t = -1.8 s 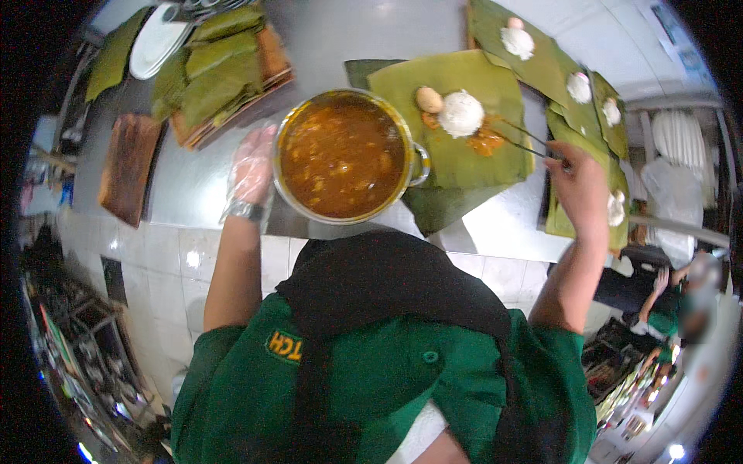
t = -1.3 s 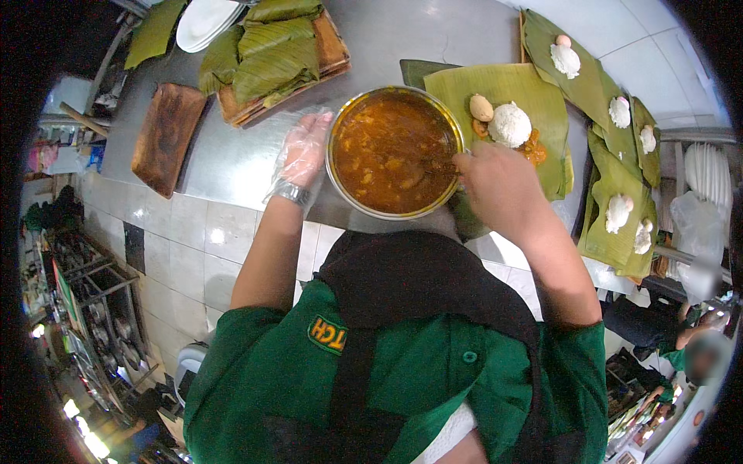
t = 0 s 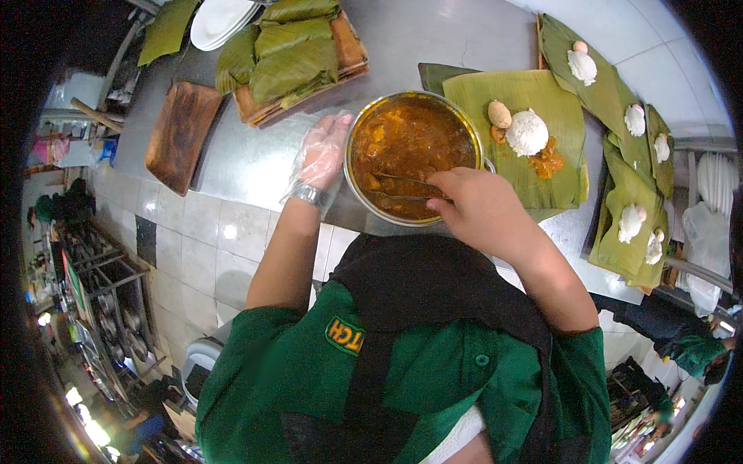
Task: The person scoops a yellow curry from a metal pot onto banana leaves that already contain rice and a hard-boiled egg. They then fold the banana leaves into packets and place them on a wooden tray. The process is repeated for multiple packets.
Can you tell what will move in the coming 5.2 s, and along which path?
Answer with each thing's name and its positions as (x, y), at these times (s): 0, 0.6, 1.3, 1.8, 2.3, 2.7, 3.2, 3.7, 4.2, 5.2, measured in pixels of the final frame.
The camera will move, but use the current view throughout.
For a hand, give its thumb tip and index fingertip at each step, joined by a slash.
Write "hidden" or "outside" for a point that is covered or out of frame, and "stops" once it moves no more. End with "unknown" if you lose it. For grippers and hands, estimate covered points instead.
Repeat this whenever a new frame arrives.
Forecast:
metal tongs: (409, 188) (505, 152) (581, 175) (580, 183) (574, 181) (575, 197) (587, 178) (584, 159) (445, 195) (426, 158)
left hand: (348, 117)/(345, 122) (339, 118)/(326, 119) (334, 116)/(319, 119) (338, 115)/(334, 121) (334, 117)/(328, 119) (334, 118)/(322, 116) (333, 117)/(319, 117) (341, 115)/(330, 116) (348, 114)/(342, 120) (349, 115)/(346, 120)
right hand: (437, 203)/(437, 186) (556, 179)/(548, 168) (595, 196)/(596, 196) (598, 205)/(599, 203) (590, 201)/(594, 198) (596, 213)/(595, 210) (603, 202)/(607, 197) (599, 183)/(601, 180) (478, 218)/(477, 197) (455, 183)/(459, 165)

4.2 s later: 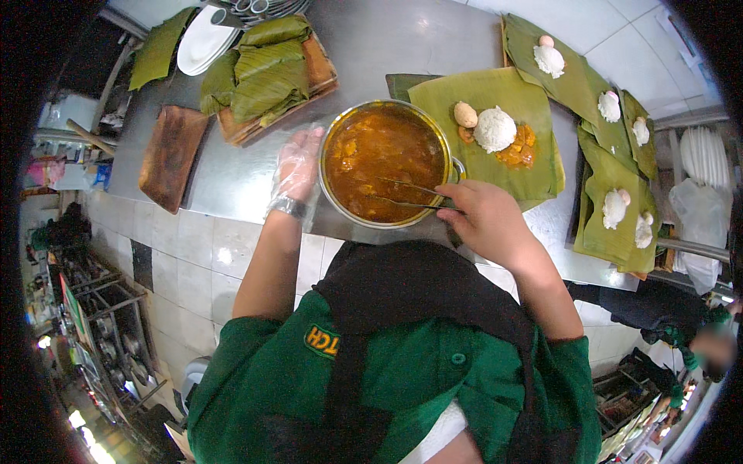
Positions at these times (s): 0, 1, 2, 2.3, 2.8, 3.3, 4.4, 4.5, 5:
metal tongs: (413, 195) (392, 161) (561, 159) (561, 163) (509, 171) (434, 175) (553, 162) (556, 163) (476, 177)
left hand: (321, 127)/(317, 135) (322, 129)/(322, 135) (319, 128)/(306, 131) (318, 126)/(313, 130) (310, 127)/(321, 126) (319, 123)/(331, 118) (306, 127)/(317, 122) (308, 126)/(319, 121) (318, 123)/(331, 118)
right hand: (447, 214)/(445, 194) (421, 182)/(423, 165) (582, 185)/(578, 179) (577, 187)/(579, 184) (539, 191)/(532, 186) (473, 177)/(474, 187) (581, 179)/(577, 185) (579, 178)/(578, 183) (526, 184)/(521, 190)

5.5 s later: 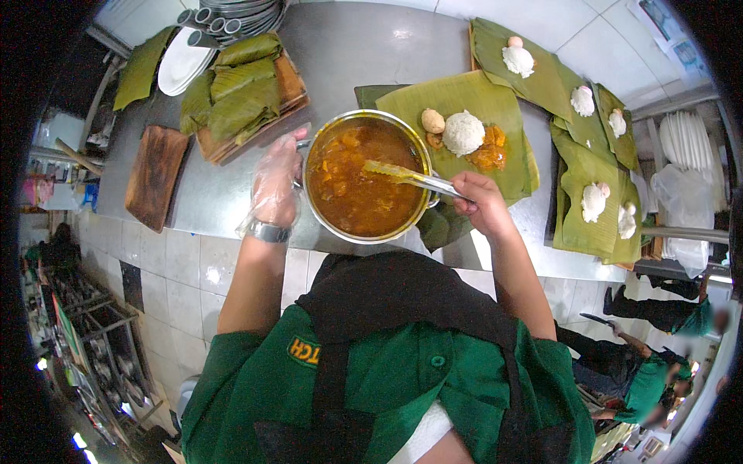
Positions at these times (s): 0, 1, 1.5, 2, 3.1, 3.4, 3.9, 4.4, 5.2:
metal tongs: (413, 177) (522, 156) (362, 191) (343, 193) stops
metal pot of curry: (367, 176) (356, 179) (327, 177) (333, 170) stops
banana leaf wrap with rice, egg and curry: (461, 142) (461, 142) (461, 142) (461, 142) (459, 141) (467, 147) (466, 150) (462, 152) (476, 155)
left hand: (293, 138)/(304, 132) (282, 152)/(294, 147) (256, 156)/(267, 150) (244, 181)/(231, 167) (407, 213)/(436, 190) (437, 195)/(458, 186) (430, 216)/(451, 204) (421, 232)/(438, 215) (457, 184)/(480, 177)
right hand: (456, 181)/(453, 187) (548, 172)/(549, 175) (379, 212)/(391, 190) (518, 125)/(536, 119) (498, 99)/(496, 89) (481, 116)/(480, 106) (504, 102)/(506, 89) (508, 125)/(517, 106) (481, 116)/(476, 107)

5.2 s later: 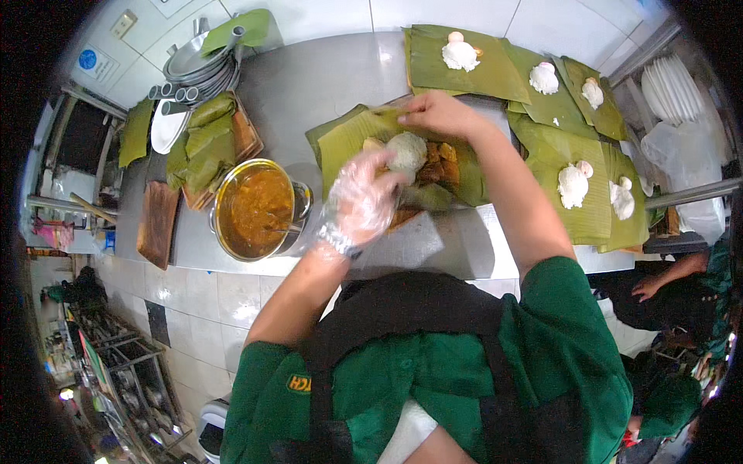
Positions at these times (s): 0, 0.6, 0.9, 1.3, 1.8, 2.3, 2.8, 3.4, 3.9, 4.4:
banana leaf wrap with rice, egg and curry: (406, 160) (408, 156) (408, 156) (409, 154) (408, 160) (397, 153) (428, 150) (448, 152) (432, 157) (431, 190)
left hand: (381, 193)/(400, 181) (419, 100)/(420, 87) (403, 129)/(409, 123) (405, 132)/(401, 125) (407, 134)/(400, 125) (380, 155)/(367, 147) (402, 154)/(390, 131) (410, 180)/(415, 129) (427, 201)/(404, 136) (419, 162)/(417, 139)
right hand: (407, 119)/(405, 112) (416, 160)/(430, 119) (410, 154)/(415, 125) (423, 163)/(423, 137) (415, 173)/(418, 131) (422, 177)/(433, 145) (419, 172)/(420, 147) (433, 179)/(429, 167) (407, 207)/(436, 134) (414, 213)/(435, 146)

